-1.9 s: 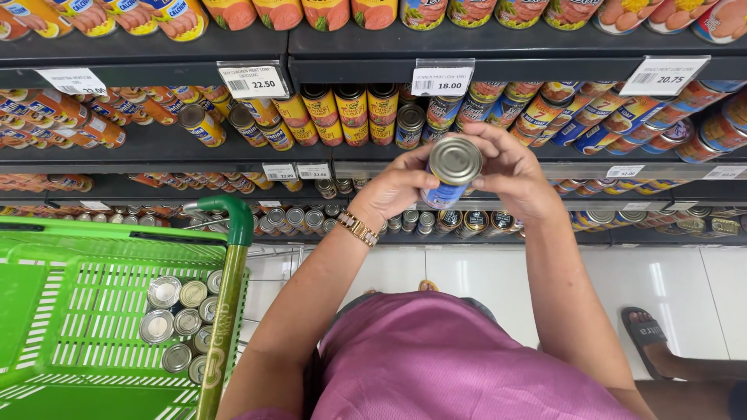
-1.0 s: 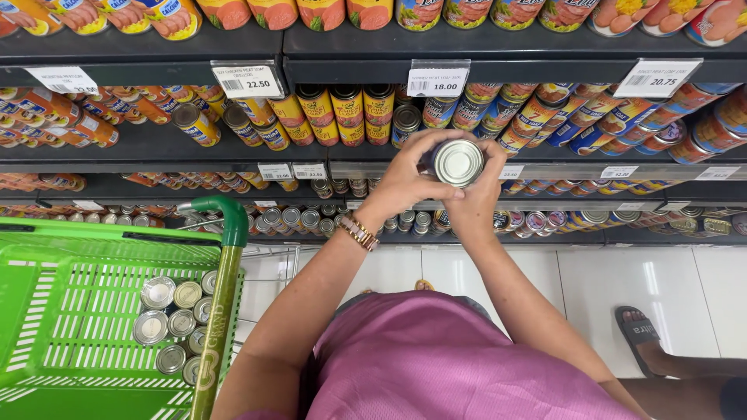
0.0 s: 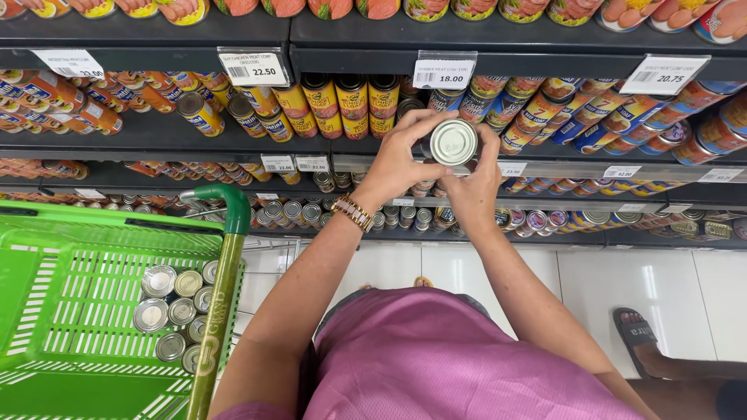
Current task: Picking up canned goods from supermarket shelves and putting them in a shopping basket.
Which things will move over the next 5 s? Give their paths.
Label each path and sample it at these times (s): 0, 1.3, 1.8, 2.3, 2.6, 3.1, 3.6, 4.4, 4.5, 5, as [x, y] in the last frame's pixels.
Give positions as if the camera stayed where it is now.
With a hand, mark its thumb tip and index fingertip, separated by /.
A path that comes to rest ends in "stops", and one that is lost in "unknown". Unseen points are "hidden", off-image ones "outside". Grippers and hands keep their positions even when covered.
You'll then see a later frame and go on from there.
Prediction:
blue meat loaf can: [451, 142] [449, 151] [442, 145] [429, 150] [426, 148] [439, 157] [436, 170] [435, 170] [436, 169] [430, 165]
left hand: [447, 174]/[454, 112] [440, 177]/[459, 122] [439, 160]/[442, 124] [421, 131]/[424, 141] [414, 126]/[420, 144] [448, 141]/[411, 143] [439, 140]/[448, 138] [420, 123]/[438, 140] [419, 121]/[436, 139] [415, 116]/[433, 129]
right hand: [438, 164]/[475, 126] [434, 170]/[471, 131] [431, 166]/[458, 128] [430, 190]/[441, 136] [434, 183]/[443, 139] [456, 179]/[434, 155] [463, 182]/[413, 171] [464, 180]/[416, 172] [462, 179]/[415, 173] [458, 175]/[413, 169]

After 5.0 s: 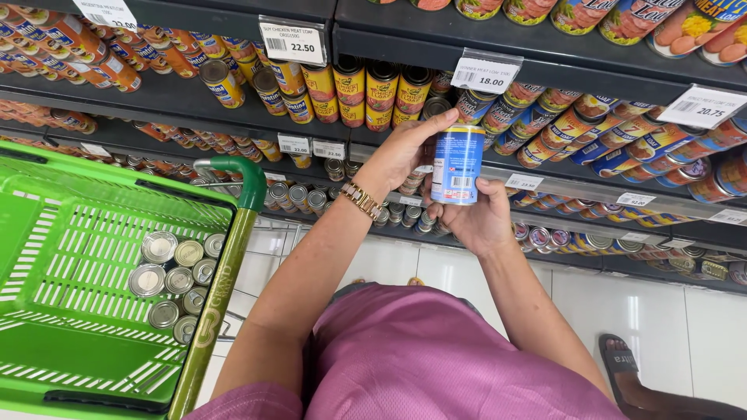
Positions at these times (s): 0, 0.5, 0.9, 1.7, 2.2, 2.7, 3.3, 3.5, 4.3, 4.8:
blue meat loaf can: [456, 166] [457, 159] [459, 164] [472, 172] [471, 170] [469, 168] [463, 168] [461, 165] [446, 117] [451, 115]
left hand: [450, 113]/[463, 130] [452, 109]/[462, 127] [462, 120]/[448, 132] [460, 129]/[453, 139] [459, 125]/[451, 138] [456, 124]/[452, 136] [450, 121]/[464, 130] [450, 120]/[466, 126] [453, 135]/[453, 105] [448, 130]/[461, 91]
right hand: [484, 179]/[438, 167] [485, 161]/[439, 160] [489, 162]/[442, 159] [502, 170]/[444, 172] [501, 168]/[445, 167] [499, 167]/[449, 162] [491, 170]/[448, 162] [480, 171]/[455, 162] [448, 160]/[464, 136] [443, 165]/[464, 123]

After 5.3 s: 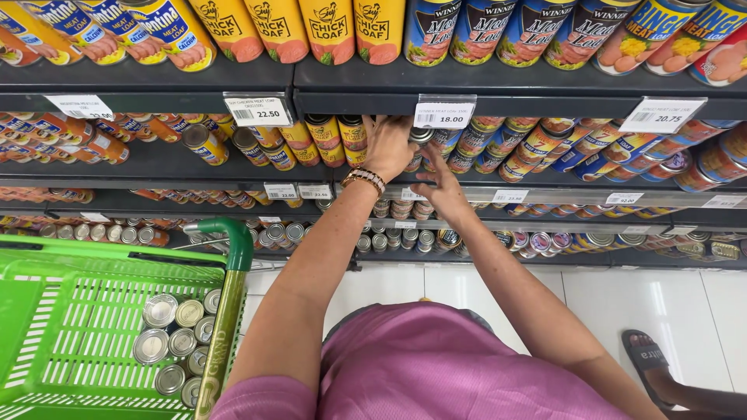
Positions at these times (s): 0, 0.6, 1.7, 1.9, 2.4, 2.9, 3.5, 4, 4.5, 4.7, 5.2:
shopping cart with green basket: [112, 335] [112, 335] [112, 335] [112, 335] [112, 335] [112, 335] [112, 335] [112, 335] [14, 349] [3, 346] outside
left hand: [415, 146]/[415, 113] [416, 145]/[417, 113] [382, 195]/[368, 135] [382, 208]/[368, 146] [320, 247]/[278, 192] [263, 262]/[238, 221] [260, 263]/[216, 224] [237, 262]/[188, 225] [156, 263]/[137, 236] [141, 267]/[125, 238] [144, 268]/[121, 236]
right hand: [411, 189]/[429, 140] [413, 188]/[432, 139] [409, 183]/[437, 134] [393, 185]/[423, 141] [344, 209]/[368, 159] [308, 239]/[324, 188] [259, 243]/[273, 191] [252, 248]/[267, 199] [236, 256]/[247, 207] stops

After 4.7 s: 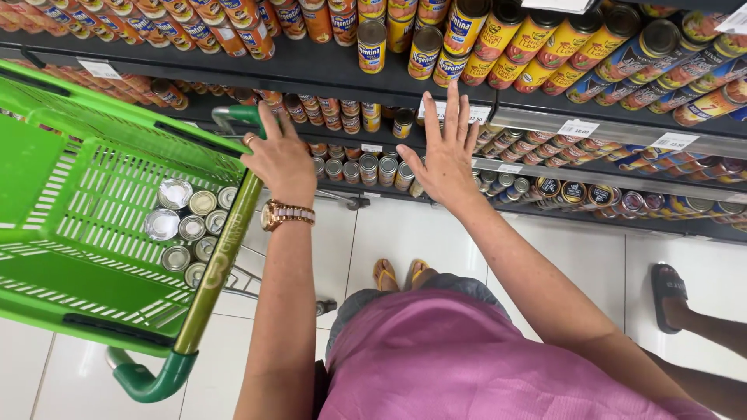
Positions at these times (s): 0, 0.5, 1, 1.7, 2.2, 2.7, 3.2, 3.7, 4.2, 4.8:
shopping cart with green basket: [117, 210] [120, 218] [120, 218] [128, 224] [158, 230] [158, 230] [149, 229] [168, 263] [182, 272] [206, 279]
left hand: [287, 147]/[277, 112] [288, 149]/[272, 109] [293, 155]/[277, 113] [239, 186]/[196, 165] [373, 158]/[328, 114] [353, 162]/[300, 122] [305, 180]/[276, 148] [351, 231]/[325, 231] [352, 294]/[340, 297] [343, 291]/[327, 286]
right hand: [400, 148]/[428, 95] [402, 149]/[433, 95] [405, 152]/[436, 99] [424, 161]/[455, 109] [460, 166]/[501, 117] [449, 166]/[485, 114] [425, 175]/[451, 122] [352, 225]/[306, 187] [368, 215]/[354, 200] [363, 227]/[352, 200]

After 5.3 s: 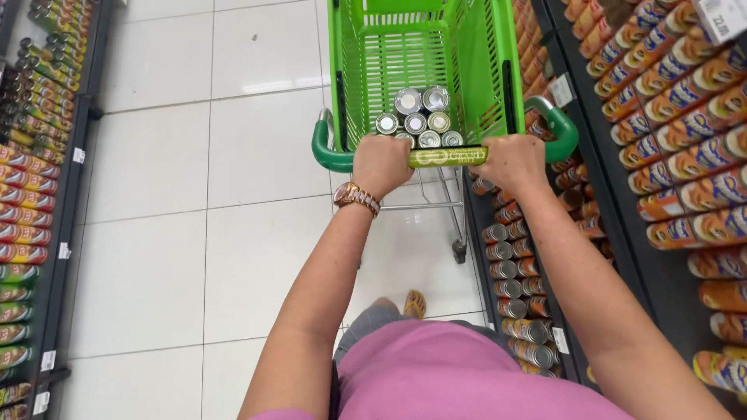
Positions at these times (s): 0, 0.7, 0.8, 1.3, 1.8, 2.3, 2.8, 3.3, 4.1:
shopping cart with green basket: [414, 76] [423, 60] [424, 58] [424, 61] [427, 52] [416, 40] [438, 0] outside outside
left hand: [407, 163]/[402, 159] [409, 167]/[403, 162] [411, 170]/[404, 163] [409, 174]/[402, 164] [428, 185]/[400, 168] [474, 158]/[469, 149] [551, 168]/[565, 148] [570, 164]/[584, 143] outside
right hand: [468, 164]/[489, 158] [465, 162]/[490, 160] [466, 163]/[491, 158] [465, 166]/[487, 163] [466, 167]/[481, 163] [484, 167]/[494, 133] outside outside outside

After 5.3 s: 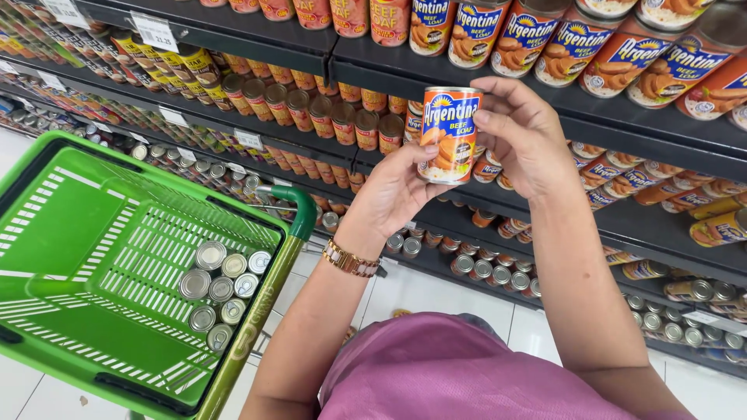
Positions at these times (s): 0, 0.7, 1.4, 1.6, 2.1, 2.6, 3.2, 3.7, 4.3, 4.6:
orange Argentina beef loaf can: [448, 135] [431, 143] [450, 149] [472, 154] [503, 169] [496, 168] [497, 166] [500, 167] [488, 160] [481, 158]
left hand: [429, 147]/[448, 135] [424, 150]/[435, 142] [429, 135]/[454, 139] [438, 137]/[474, 146] [441, 138]/[512, 166] [446, 143]/[487, 152] [457, 146]/[485, 144] [463, 150]/[484, 144] [452, 142]/[471, 135] [444, 144]/[463, 138]
right hand: [482, 114]/[479, 86] [462, 119]/[459, 92] [476, 123]/[473, 102] [492, 129]/[486, 109] [509, 164]/[483, 126] [508, 155]/[484, 120] [514, 142]/[479, 111] [523, 142]/[477, 112] [508, 135]/[469, 107] [497, 134]/[467, 108]

